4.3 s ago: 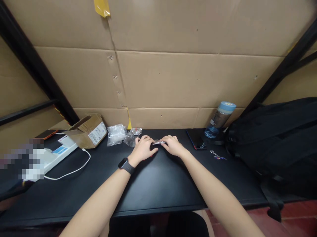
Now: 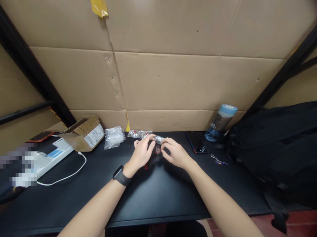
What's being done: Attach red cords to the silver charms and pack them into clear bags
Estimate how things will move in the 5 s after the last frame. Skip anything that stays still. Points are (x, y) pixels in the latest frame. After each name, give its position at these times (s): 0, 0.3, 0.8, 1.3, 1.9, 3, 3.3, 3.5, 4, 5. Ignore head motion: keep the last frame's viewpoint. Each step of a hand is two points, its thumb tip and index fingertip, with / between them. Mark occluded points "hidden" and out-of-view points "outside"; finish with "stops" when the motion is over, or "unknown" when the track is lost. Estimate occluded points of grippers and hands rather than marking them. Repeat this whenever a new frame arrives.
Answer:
round silver charm: (158, 149) (164, 154) (164, 154) (163, 155) (163, 155) (163, 155) (163, 155) (163, 155) (163, 154) (165, 143)
round silver charm: hidden hidden hidden (177, 150) (160, 146) (157, 147) (158, 150) (158, 156) (156, 158) (162, 143)
short red cord: (158, 150) (163, 151) (165, 152) (165, 151) hidden hidden hidden hidden (165, 152) (165, 145)
short red cord: hidden hidden hidden (153, 161) (156, 146) (155, 148) (157, 150) (158, 153) (156, 156) hidden
left hand: (155, 144)/(158, 140) (162, 156)/(164, 153) (146, 154)/(147, 153) (153, 161)/(151, 162) (159, 147)/(159, 146) (156, 149)/(156, 150) (156, 147)/(156, 149) (157, 149)/(158, 149) (157, 155)/(157, 157) (157, 142)/(155, 137)
right hand: (163, 152)/(161, 152) (166, 149)/(166, 150) (169, 154)/(168, 150) (179, 154)/(175, 148) (161, 153)/(160, 142) (159, 150)/(159, 150) (161, 150)/(160, 151) (161, 154)/(160, 155) (166, 154)/(163, 152) (166, 141)/(163, 138)

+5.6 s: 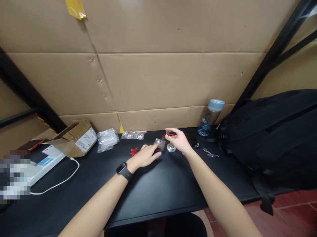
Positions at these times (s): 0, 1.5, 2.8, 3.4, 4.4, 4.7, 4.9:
clear plastic bag: (159, 144) (150, 148) (152, 144) (154, 141) (153, 148) stops
round silver charm: (168, 134) (157, 148) hidden hidden hidden hidden hidden
round silver charm: (168, 136) (156, 150) hidden hidden hidden hidden hidden
left hand: (160, 152)/(163, 143) (150, 168)/(158, 160) (147, 145)/(146, 141) unknown
right hand: (165, 136)/(165, 130) (158, 151)/(159, 149) (159, 146)/(159, 147) (161, 142)/(162, 143) (160, 152)/(157, 150) (157, 147)/(155, 144) (157, 147)/(154, 143)

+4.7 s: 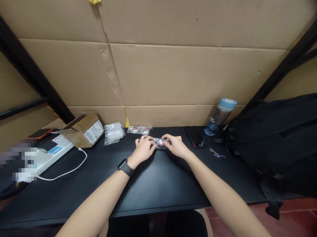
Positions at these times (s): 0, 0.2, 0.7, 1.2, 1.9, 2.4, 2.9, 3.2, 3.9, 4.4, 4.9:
clear plastic bag: (159, 143) (160, 142) (157, 131) (160, 130) (166, 130) (166, 130) (160, 130) (157, 130) stops
round silver charm: hidden hidden hidden hidden hidden hidden hidden hidden (176, 144) (171, 138) (158, 142)
short red cord: hidden hidden hidden hidden hidden hidden hidden hidden (141, 145) (151, 141) (156, 143)
left hand: (156, 146)/(156, 148) (150, 142)/(149, 145) (138, 139)/(142, 137) (146, 140)/(148, 135) (142, 138)/(143, 133) (138, 137)/(138, 135) (137, 138)/(139, 132) (139, 138)/(142, 134) (139, 144)/(140, 145) (149, 141)/(149, 142) (157, 143)/(158, 143)
right hand: (163, 144)/(161, 141) (163, 144)/(160, 139) (161, 131)/(160, 127) (152, 131)/(150, 129) (149, 139)/(146, 132) (149, 134)/(148, 129) (159, 129)/(159, 124) (160, 132)/(158, 128) (179, 151)/(174, 142) (171, 145)/(170, 136) (158, 149)/(158, 137)

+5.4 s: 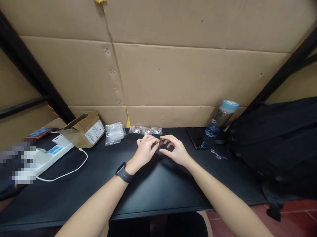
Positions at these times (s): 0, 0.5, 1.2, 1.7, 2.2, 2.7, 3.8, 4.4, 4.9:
round silver charm: (161, 144) (161, 143) (160, 144) (162, 147) (161, 146) (163, 150) (162, 153) stops
round silver charm: hidden hidden hidden hidden hidden hidden (178, 146) (178, 144) (162, 142)
short red cord: (158, 144) hidden hidden (162, 146) (161, 145) (162, 148) (162, 151) stops
short red cord: hidden hidden hidden hidden hidden hidden (143, 145) (143, 142) (159, 142)
left hand: (159, 144)/(160, 145) (159, 143)/(160, 146) (159, 145)/(158, 147) (161, 146)/(161, 148) (160, 146)/(160, 148) (161, 147)/(160, 149) (140, 145)/(144, 145) (142, 140)/(142, 140) (160, 143)/(161, 144)
right hand: (161, 151)/(161, 139) (160, 152)/(160, 139) (159, 152)/(160, 140) (162, 147)/(162, 150) (163, 147)/(161, 147) (166, 149)/(164, 150) (178, 150)/(174, 144) (178, 147)/(175, 143) (162, 149)/(163, 140)

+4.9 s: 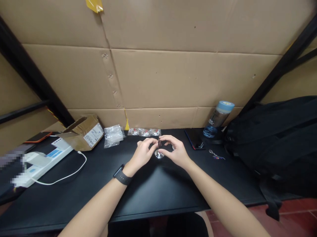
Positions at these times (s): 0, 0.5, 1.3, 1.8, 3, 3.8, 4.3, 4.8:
round silver charm: (159, 154) (159, 154) (159, 154) (159, 154) (159, 154) (159, 154) (160, 153) (172, 134)
round silver charm: (159, 144) (159, 144) (159, 144) (159, 145) (159, 148) (150, 162) (152, 158) (156, 140)
short red cord: (157, 144) (157, 144) (157, 144) (156, 145) (159, 146) (150, 161) (152, 151) (154, 141)
left hand: (158, 144)/(159, 146) (157, 144)/(158, 147) (156, 145)/(158, 146) (156, 145)/(158, 146) (158, 145)/(158, 146) (155, 145)/(159, 145) (155, 153)/(152, 158) (154, 141)/(154, 144)
right hand: (160, 150)/(160, 141) (159, 152)/(161, 142) (159, 152)/(160, 142) (159, 152)/(160, 142) (163, 145)/(162, 146) (172, 142)/(169, 142) (162, 151)/(160, 154) (175, 134)/(174, 134)

